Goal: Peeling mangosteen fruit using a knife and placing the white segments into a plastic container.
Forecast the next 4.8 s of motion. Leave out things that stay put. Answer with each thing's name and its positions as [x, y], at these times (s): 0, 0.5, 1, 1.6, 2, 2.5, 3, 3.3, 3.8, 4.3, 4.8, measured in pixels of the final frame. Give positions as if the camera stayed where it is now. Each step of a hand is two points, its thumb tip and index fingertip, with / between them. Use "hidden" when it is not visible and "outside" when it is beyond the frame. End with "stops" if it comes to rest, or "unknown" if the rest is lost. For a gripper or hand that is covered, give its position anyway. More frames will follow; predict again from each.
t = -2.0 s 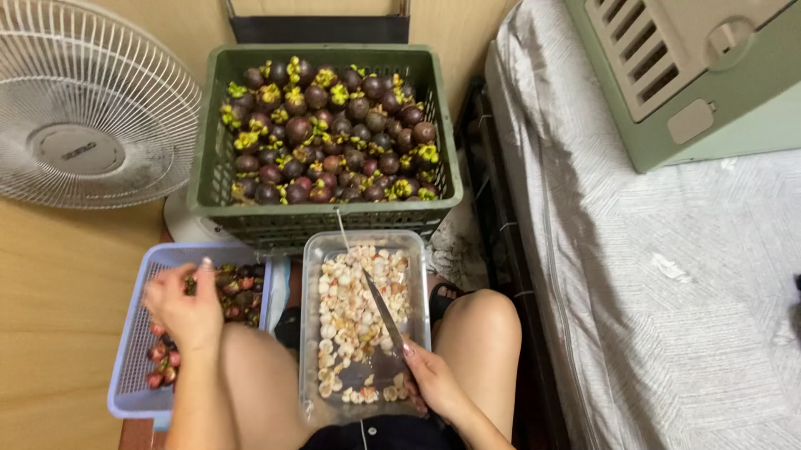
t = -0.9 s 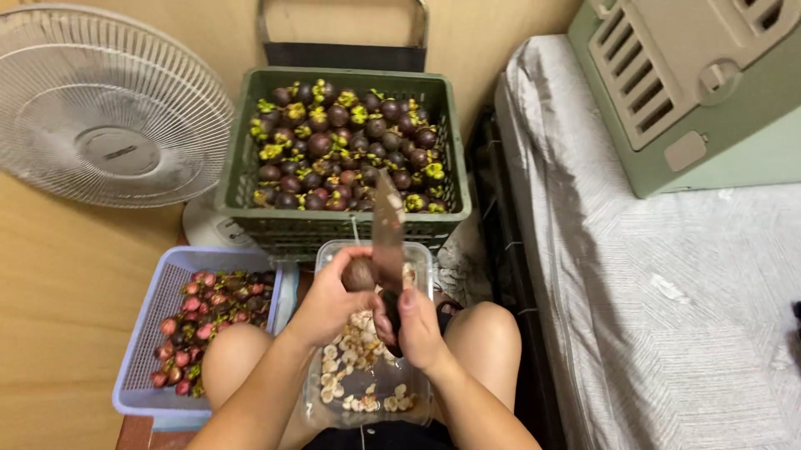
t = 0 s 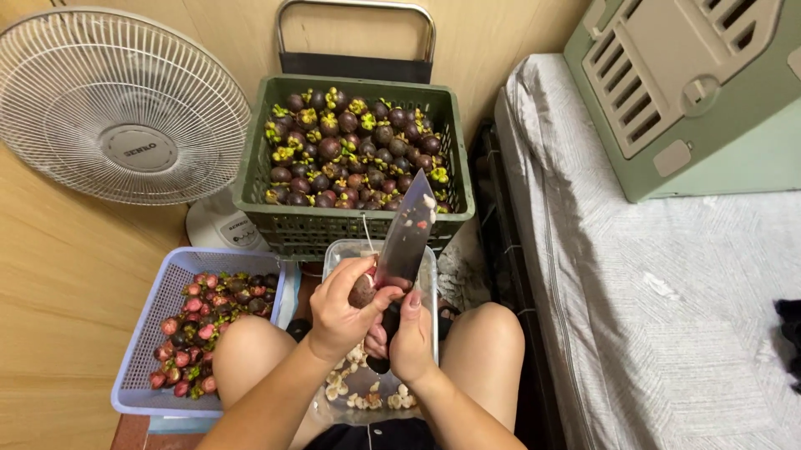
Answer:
kitchen knife with black handle: [399, 265] [238, 259] [246, 283] [383, 306] [398, 304] [399, 310] [392, 332] [391, 331] [385, 341] stops
brownish-purple mangosteen: [363, 290] [192, 302] [146, 308] [310, 251] [338, 256] [342, 258] [349, 261] [347, 268] [337, 278] [352, 278] [350, 280]
left hand: [401, 293]/[377, 260] [149, 304]/[195, 279] [101, 311]/[154, 294] [284, 223]/[311, 242] [313, 226]/[339, 245] [324, 230]/[344, 241] [325, 251]/[362, 256] [346, 278]/[358, 261] [319, 258]/[339, 264] [341, 261]/[362, 271] [337, 261]/[358, 271]
right hand: [420, 296]/[377, 320] [273, 257]/[254, 320] [269, 290]/[244, 291] [399, 330]/[393, 297] [414, 334]/[411, 305] [409, 339]/[406, 314] [411, 348]/[394, 333] [406, 346]/[391, 329] [405, 356]/[392, 342] stops

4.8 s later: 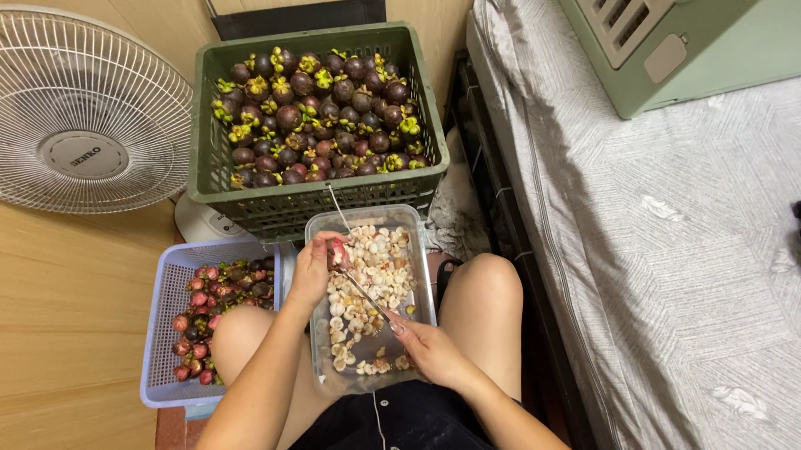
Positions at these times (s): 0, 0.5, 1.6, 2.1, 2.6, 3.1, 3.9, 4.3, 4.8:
kitchen knife with black handle: [379, 310] [385, 306] [387, 307] [395, 299] [410, 294] [412, 293] [413, 258] [413, 240] [352, 228]
brownish-purple mangosteen: [335, 254] [336, 248] [329, 253] [323, 263] [349, 274] [236, 261] hidden hidden hidden
dark purple mangosteen: hidden hidden hidden hidden hidden hidden hidden [305, 166] [321, 254]
left hand: [318, 237]/[343, 243] [327, 241]/[338, 236] [318, 247]/[338, 242] [302, 242]/[333, 252] [350, 253]/[369, 271] [203, 244]/[241, 251] [321, 137]/[330, 118] [274, 160]/[304, 142] [327, 278]/[336, 232]
right hand: [394, 323]/[383, 306] [395, 320]/[381, 308] [403, 326]/[389, 311] [405, 319]/[403, 298] [419, 323]/[418, 293] [423, 322]/[426, 293] [439, 316]/[430, 291] [431, 261]/[403, 245] [376, 255]/[359, 295]

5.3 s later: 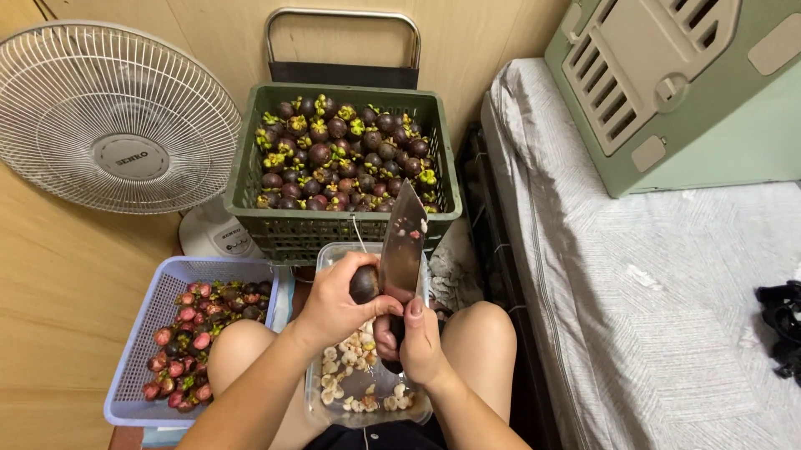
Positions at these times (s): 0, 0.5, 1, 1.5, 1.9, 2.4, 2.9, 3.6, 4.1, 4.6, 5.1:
kitchen knife with black handle: [399, 271] [377, 256] [228, 249] [103, 289] [116, 303] [292, 335] [385, 324] [392, 335] [388, 343] [384, 341] [392, 346]
dark purple mangosteen: [364, 284] [327, 278] [200, 297] [74, 357] [73, 361] [182, 302] [332, 271] [330, 279] [333, 283] stops
left hand: [399, 305]/[381, 265] [336, 282]/[338, 259] [143, 300]/[221, 270] [8, 378]/[59, 359] [13, 391]/[70, 339] [209, 318]/[192, 274] [352, 285]/[342, 253] [342, 302]/[343, 264] [342, 309]/[349, 266] [359, 304]/[339, 272] [353, 310]/[348, 275]
right hand: [419, 304]/[373, 292] [403, 291]/[354, 323] [256, 251]/[207, 262] [110, 279]/[120, 315] [72, 313]/[79, 309] [314, 340]/[292, 328] [400, 349]/[386, 327] [406, 355]/[393, 334] [405, 363]/[391, 343] [393, 363]/[383, 340] [401, 362]/[391, 340]

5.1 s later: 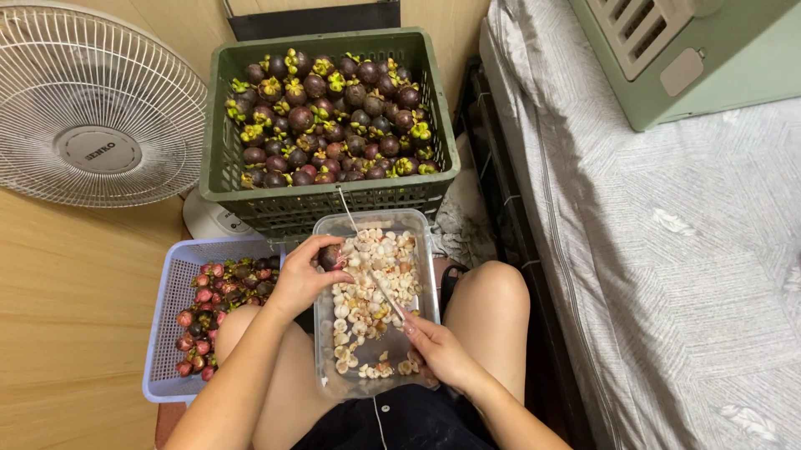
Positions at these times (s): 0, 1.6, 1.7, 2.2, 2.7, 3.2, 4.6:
kitchen knife with black handle: [397, 311] hidden hidden [361, 221] [360, 230] [346, 222] [144, 250]
large reddish-purple mangosteen: [300, 119] [279, 113] [292, 127] [331, 238] [339, 255] [299, 258] [106, 317]
left hand: [351, 279]/[343, 243] [303, 113]/[275, 105] [302, 133]/[287, 109] [363, 263]/[344, 215] [369, 275]/[351, 231] [317, 256]/[286, 225] [57, 334]/[74, 304]

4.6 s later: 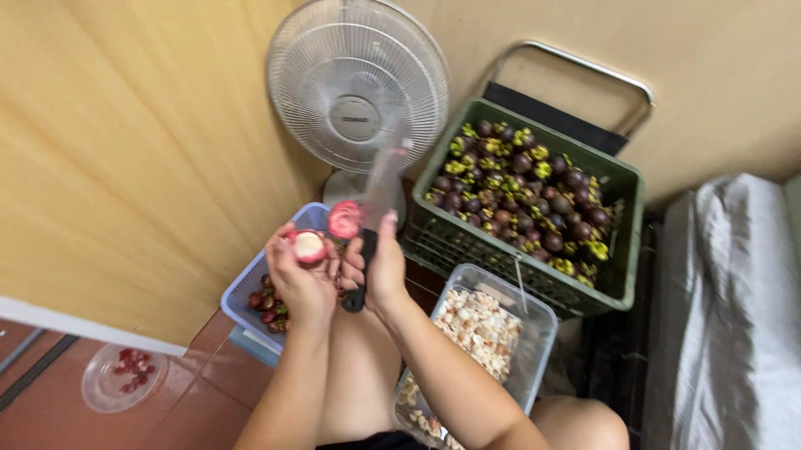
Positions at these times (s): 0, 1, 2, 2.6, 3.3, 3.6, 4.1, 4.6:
kitchen knife with black handle: [373, 222] [483, 373] [469, 371] [469, 371] [482, 377] [483, 390] [481, 391] [504, 375]
large reddish-purple mangosteen: [308, 247] [460, 300] hidden hidden hidden hidden hidden hidden
white mangosteen segment: hidden hidden hidden hidden hidden hidden [463, 334] [486, 336]
left hand: [282, 240]/[295, 225] [472, 330]/[477, 288] [412, 276]/[397, 244] [403, 272]/[395, 253] [400, 272]/[393, 259] [470, 333]/[470, 331] [475, 328]/[468, 332] [484, 330]/[491, 327]
right hand: [398, 215]/[368, 264] [492, 393]/[480, 368] [468, 392]/[471, 376] [467, 388]/[470, 374] [481, 388]/[480, 380] [489, 393]/[480, 384] [484, 397]/[475, 385] [508, 394]/[505, 372]

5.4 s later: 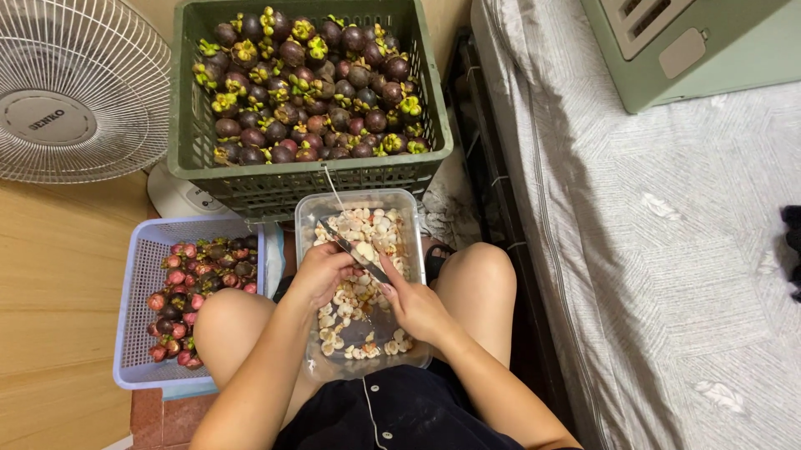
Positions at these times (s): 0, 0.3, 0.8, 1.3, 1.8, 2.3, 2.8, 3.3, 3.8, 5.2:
kitchen knife with black handle: [372, 267] [378, 263] [400, 276] [442, 240] [361, 211] [371, 215] [104, 246] [275, 294] [368, 277] [388, 287]
dull brown mangosteen: hidden hidden [320, 79] [327, 91] [328, 228] [325, 246] [102, 311] [148, 273] [302, 225] [312, 237]
left hand: [356, 254]/[361, 251] [355, 256]/[355, 246] [324, 93]/[320, 79] [326, 96]/[319, 76] [360, 241]/[346, 205] [346, 244]/[331, 214] [43, 331]/[86, 299] [191, 289]/[152, 236] [329, 240]/[307, 202] [335, 255]/[320, 221]
right hand: [383, 285]/[384, 250] [384, 284]/[391, 249] [399, 299]/[401, 267] [459, 267]/[434, 241] [383, 240]/[347, 243] [400, 246]/[343, 230] [128, 224]/[144, 286] [304, 296]/[280, 293] [386, 296]/[369, 277] [401, 305]/[386, 290]

